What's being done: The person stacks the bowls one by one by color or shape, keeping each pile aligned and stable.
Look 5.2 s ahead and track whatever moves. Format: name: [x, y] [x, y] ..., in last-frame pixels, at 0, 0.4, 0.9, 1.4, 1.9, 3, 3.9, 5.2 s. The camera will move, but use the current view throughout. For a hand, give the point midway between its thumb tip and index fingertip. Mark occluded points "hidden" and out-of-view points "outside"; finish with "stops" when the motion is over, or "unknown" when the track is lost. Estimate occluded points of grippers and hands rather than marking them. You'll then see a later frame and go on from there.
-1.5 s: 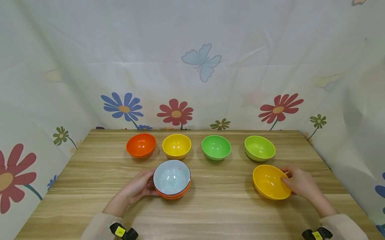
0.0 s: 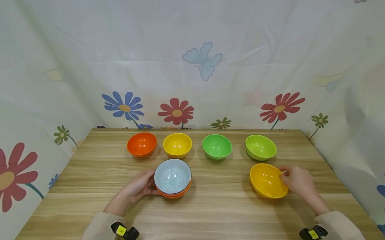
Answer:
yellow plastic bowl: [269, 181] [264, 180] [254, 177] [242, 175] [228, 169] [209, 157] [185, 158] [173, 174]
right hand: [281, 172] [276, 169] [265, 166] [253, 163] [239, 155] [220, 143] [197, 142] [184, 155]

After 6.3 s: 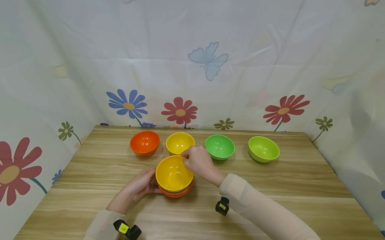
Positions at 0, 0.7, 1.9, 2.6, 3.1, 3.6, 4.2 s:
right hand: [186, 155] [186, 156] [184, 157] [191, 150] [193, 157] [195, 162] [193, 166]

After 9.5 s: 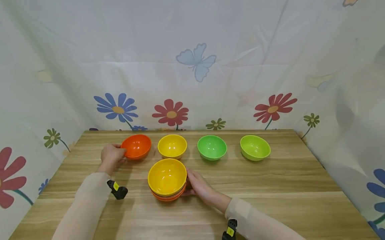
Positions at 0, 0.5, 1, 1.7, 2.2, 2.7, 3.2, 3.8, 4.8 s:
orange plastic bowl: [136, 147] [136, 147] [136, 147] [136, 152] [135, 154] [135, 155] [135, 154] [137, 155] [154, 161]
left hand: [129, 148] [129, 147] [127, 148] [127, 148] [128, 147] [130, 145] [130, 143] [134, 142] [152, 145]

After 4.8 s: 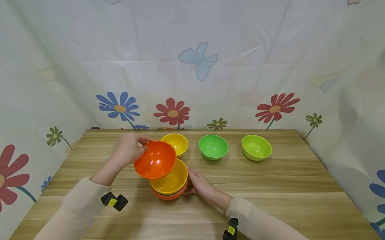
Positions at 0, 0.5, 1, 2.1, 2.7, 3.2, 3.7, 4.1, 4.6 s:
orange plastic bowl: [155, 160] [163, 166] [166, 170] [168, 173] stops
left hand: [153, 144] [162, 150] [165, 153] [167, 156] [166, 157] [166, 157] [166, 158] [166, 158] [164, 154]

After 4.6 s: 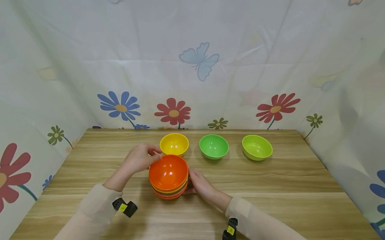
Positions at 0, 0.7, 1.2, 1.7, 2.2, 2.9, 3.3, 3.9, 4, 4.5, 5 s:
left hand: [165, 154] [159, 149] [159, 144] [159, 141] [159, 138] [166, 139] [168, 141] stops

